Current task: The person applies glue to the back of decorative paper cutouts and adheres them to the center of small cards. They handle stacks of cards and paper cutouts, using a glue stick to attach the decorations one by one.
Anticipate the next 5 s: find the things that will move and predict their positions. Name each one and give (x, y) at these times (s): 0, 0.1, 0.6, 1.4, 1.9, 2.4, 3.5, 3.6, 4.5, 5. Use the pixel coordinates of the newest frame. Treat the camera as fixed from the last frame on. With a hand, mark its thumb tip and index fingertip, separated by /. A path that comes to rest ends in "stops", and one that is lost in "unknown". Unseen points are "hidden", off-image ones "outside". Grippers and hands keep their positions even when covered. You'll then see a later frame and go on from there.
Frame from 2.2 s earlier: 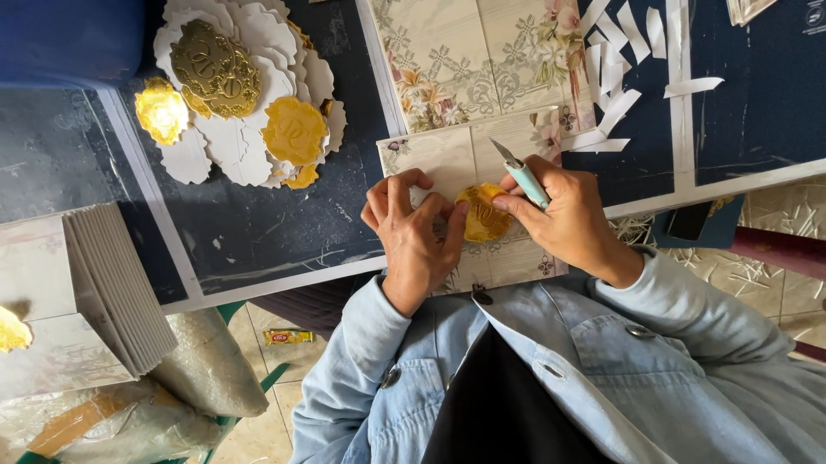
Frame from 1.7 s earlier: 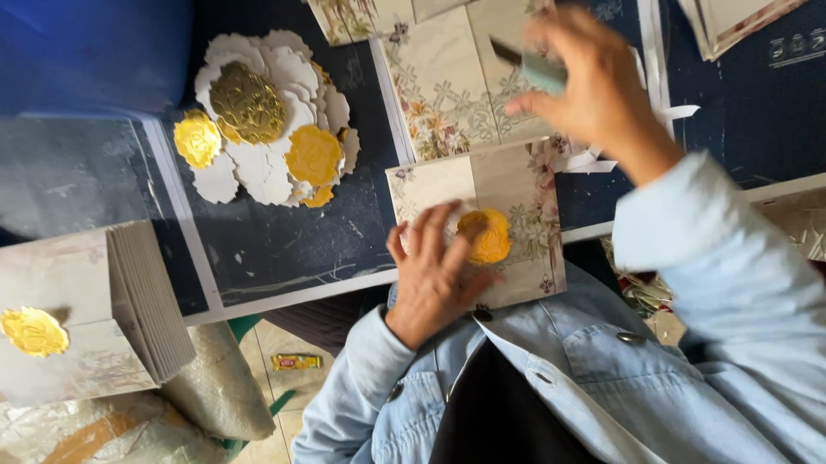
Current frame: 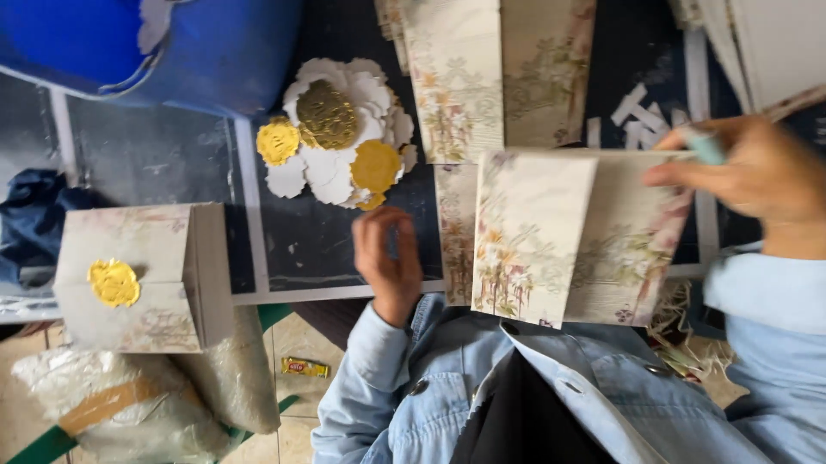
mint green craft knife: (701, 143) (630, 152) (603, 165) (569, 184) (624, 178) (665, 174) (564, 240) (561, 239) (722, 79) (635, 240)
floral gatefold card: (577, 238) (544, 245) (529, 248) (525, 243) (525, 243) (525, 243) (525, 243) (525, 243) (525, 243) hidden
floral gatefold card: (501, 71) (501, 71) (501, 71) (501, 71) (501, 71) (501, 71) (501, 71) (501, 71) (574, 64) (531, 240)
gold seal cutout with white back: (277, 142) (277, 142) (259, 129) (501, 218) (497, 196) (519, 206) (526, 248) (525, 248) (532, 247) hidden
gold seal cutout with white back: (327, 115) (327, 115) (327, 115) (327, 115) (327, 115) (327, 115) (327, 115) (327, 115) (325, 116) (292, 155)
left hand: (401, 223)/(408, 220) (337, 208)/(340, 206) (258, 148)/(254, 143) (507, 224)/(492, 210) (494, 211)/(521, 201) (508, 219)/(512, 186) (512, 250)/(494, 266) (512, 251)/(493, 266) (335, 103)/(302, 110) (277, 159)/(287, 175)
right hand: (659, 175)/(670, 160) (600, 183)/(607, 170) (576, 190)/(584, 138) (533, 203)/(531, 152) (520, 224)/(509, 176) (610, 186)/(656, 186) (547, 244)/(540, 221) (547, 246)/(543, 219) (663, 66)/(697, 44) (600, 255)/(627, 267)

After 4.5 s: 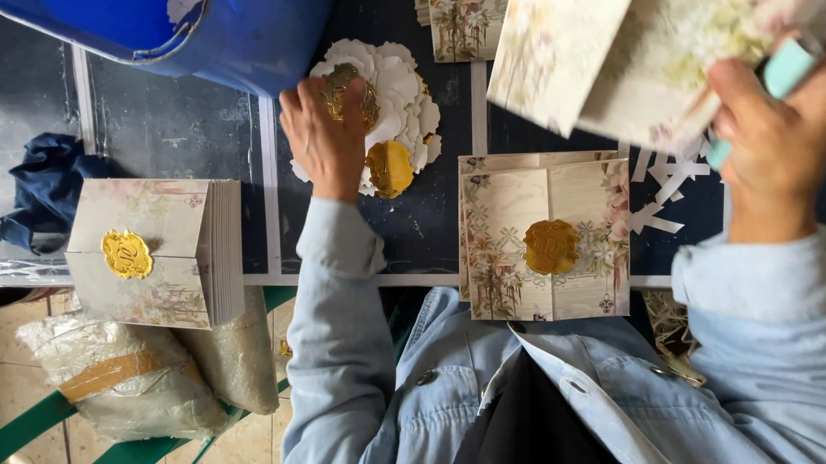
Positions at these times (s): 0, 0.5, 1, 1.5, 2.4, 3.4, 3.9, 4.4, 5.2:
mint green craft knife: (772, 84) (659, 246) (668, 247) (554, 240) (670, 203) (580, 236) (686, 143) (632, 10) (657, 246)
floral gatefold card: (619, 58) (553, 238) (543, 244) (543, 244) (543, 244) (543, 244) (543, 244) (543, 244) hidden
floral gatefold card: hidden hidden hidden hidden hidden hidden hidden (517, 24) (542, 245)
gold seal cutout with white back: (348, 98) (313, 136) (328, 224) (510, 225) (549, 218) (544, 249) (546, 250) (546, 250) hidden
gold seal cutout with white back: hidden hidden (362, 210) (362, 210) (362, 210) (362, 210) (363, 204) (350, 204) (385, 232)
left hand: (362, 84)/(326, 90) (297, 139)/(307, 156) (341, 234)/(324, 232) (499, 225)/(534, 224) (557, 234)/(556, 191) (533, 240)/(507, 255) (425, 214)/(381, 208) (348, 225)/(348, 225) (408, 236)/(417, 231)
right hand: (709, 66)/(749, 45) (620, 259)/(648, 272) (628, 260)/(650, 216) (535, 254)/(534, 188) (621, 205)/(656, 166) (558, 233)/(566, 228) (625, 155)/(663, 148) (573, 30)/outside (622, 262)/(644, 226)

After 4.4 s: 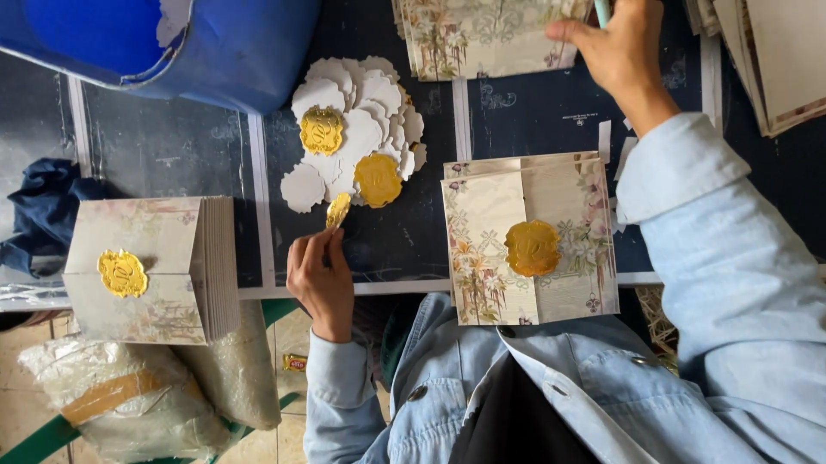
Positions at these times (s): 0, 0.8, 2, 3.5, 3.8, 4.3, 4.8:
mint green craft knife: (601, 10) (639, 238) hidden (547, 200) (551, 186) (651, 59) (635, 235)
floral gatefold card: (493, 28) (528, 242) (525, 233) (525, 233) (525, 233) (525, 233) hidden
floral gatefold card: hidden (510, 76) (510, 76) (510, 76) (510, 76) (528, 63) (529, 237)
gold seal cutout with white back: (338, 210) (370, 235) (513, 229) (520, 220) (524, 225) (524, 225) hidden
left hand: (336, 231)/(336, 231) (392, 238)/(401, 233) (523, 242)/(523, 206) (499, 216)/(486, 232) (500, 218)/(482, 232) (392, 218)/(342, 218) (330, 231)/(322, 224)
right hand: (547, 32)/outside (606, 255)/(625, 218) (622, 196)/(613, 158) (531, 201)/(537, 198) (533, 195)/(553, 170) (605, 46)/(635, 35) (603, 243)/(617, 212)

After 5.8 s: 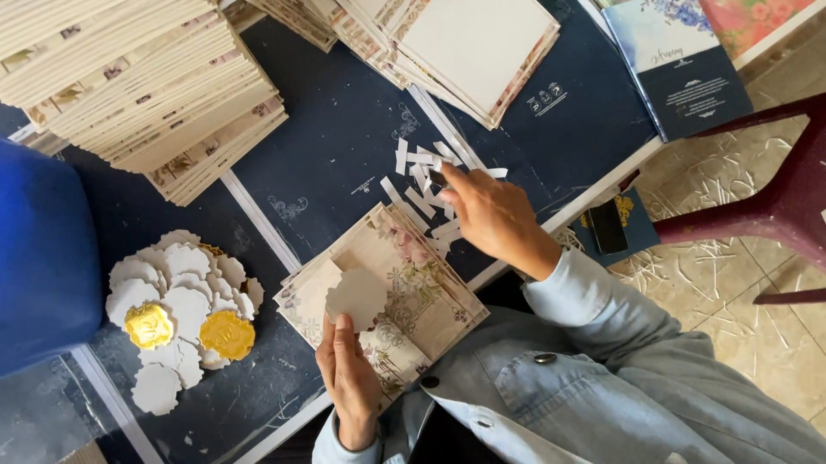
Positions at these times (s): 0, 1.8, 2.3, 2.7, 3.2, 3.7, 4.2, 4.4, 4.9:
mint green craft knife: hidden (393, 239) (378, 208) (367, 184) (353, 154) (422, 104) (445, 239) (392, 266) (404, 262)
stack of floral cards: (142, 58) hidden (162, 53) (138, 89) (187, 164) (202, 243) stops
floral gatefold card: hidden hidden hidden hidden (270, 178) (345, 136) (398, 294) (379, 308) (379, 308)
gold seal cutout with white back: (356, 298) (379, 310) (379, 310) (379, 310) (379, 310) (379, 310) hidden hidden hidden
gold seal cutout with white back: (156, 388) (156, 388) (156, 388) (156, 388) (156, 388) (156, 388) (125, 430) (144, 431) (332, 310)
left hand: (340, 320)/(350, 291) (347, 305)/(319, 319) outside/(5, 62) (1, 105)/outside (245, 228)/(148, 237) (112, 385)/(84, 381) (133, 435)/(106, 451) (165, 430)/(156, 412) (337, 329)/(363, 309)
right hand: (445, 199)/(435, 167) (378, 264)/(368, 230) unknown

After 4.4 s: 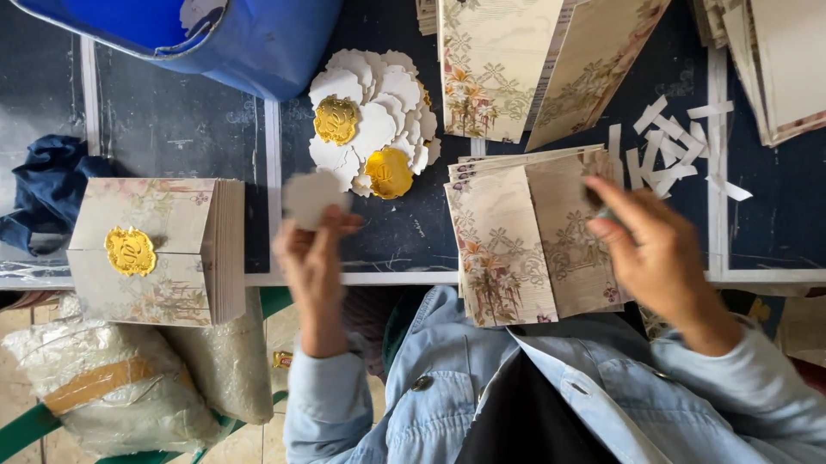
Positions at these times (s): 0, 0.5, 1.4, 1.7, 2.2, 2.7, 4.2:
mint green craft knife: (599, 206) (612, 211) (634, 219) (590, 237) (577, 237) (652, 68) hidden
floral gatefold card: (545, 71) (545, 71) (545, 71) (545, 71) (545, 71) (546, 75) (532, 227)
gold seal cutout with white back: (316, 200) (538, 206) (570, 219) (547, 236) (538, 239) (538, 244) hidden
gold seal cutout with white back: (336, 120) (336, 120) (336, 120) (336, 120) (336, 120) (338, 123) (531, 199)
left hand: (332, 210)/(325, 192) (536, 225)/(557, 224) (541, 259)/(530, 226) (526, 236)/(513, 244) (521, 242)/(503, 258) (368, 131)/(330, 113) (521, 214)/(535, 181)
right hand: (595, 224)/(595, 182) (561, 230)/(542, 187) (590, 225)/(595, 224) (567, 244)/(567, 214) (558, 235)/(549, 210) (577, 77)/(638, 52) (644, 181)/(638, 155)

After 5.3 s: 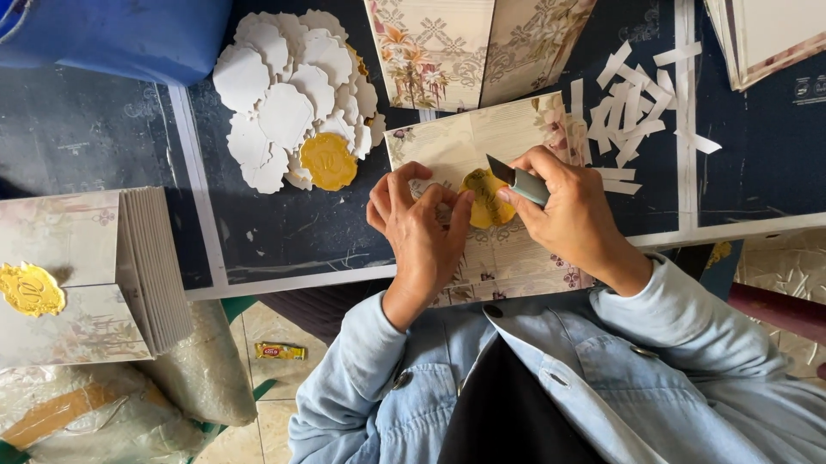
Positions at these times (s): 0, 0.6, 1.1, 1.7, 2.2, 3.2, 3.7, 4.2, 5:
mint green craft knife: (523, 183) (621, 0) (748, 112) (508, 206) (634, 126) (545, 212) (566, 154) outside (566, 202)
floral gatefold card: (484, 52) (493, 30) (605, 57) (498, 215) (498, 215) (498, 215) (498, 215) (498, 215) hidden
floral gatefold card: hidden hidden hidden (491, 13) (491, 13) (491, 13) (491, 13) (542, 12) (508, 216)
gold seal cutout with white back: (328, 161) (328, 161) (288, 183) (471, 192) (495, 191) (501, 224) (502, 225) (502, 225) hidden
gold seal cutout with white back: (285, 115) (285, 115) (285, 115) (285, 115) (285, 115) (285, 115) (285, 115) (286, 114) (424, 186)
left hand: (472, 197)/(451, 215) (369, 168)/(320, 162) (283, 203)/(269, 198) (485, 221)/(501, 221) (498, 217)/(494, 247) (485, 218)/(463, 238) (452, 206)/(421, 222) (314, 129)/(253, 101) (422, 210)/(433, 175)
right hand: (506, 185)/(511, 174) (536, 27)/outside (737, 40)/(732, 49) (513, 230)/(514, 179) (605, 154)/(655, 87) (530, 215)/(523, 197) (529, 159)/(547, 144) outside (555, 217)/(560, 166)

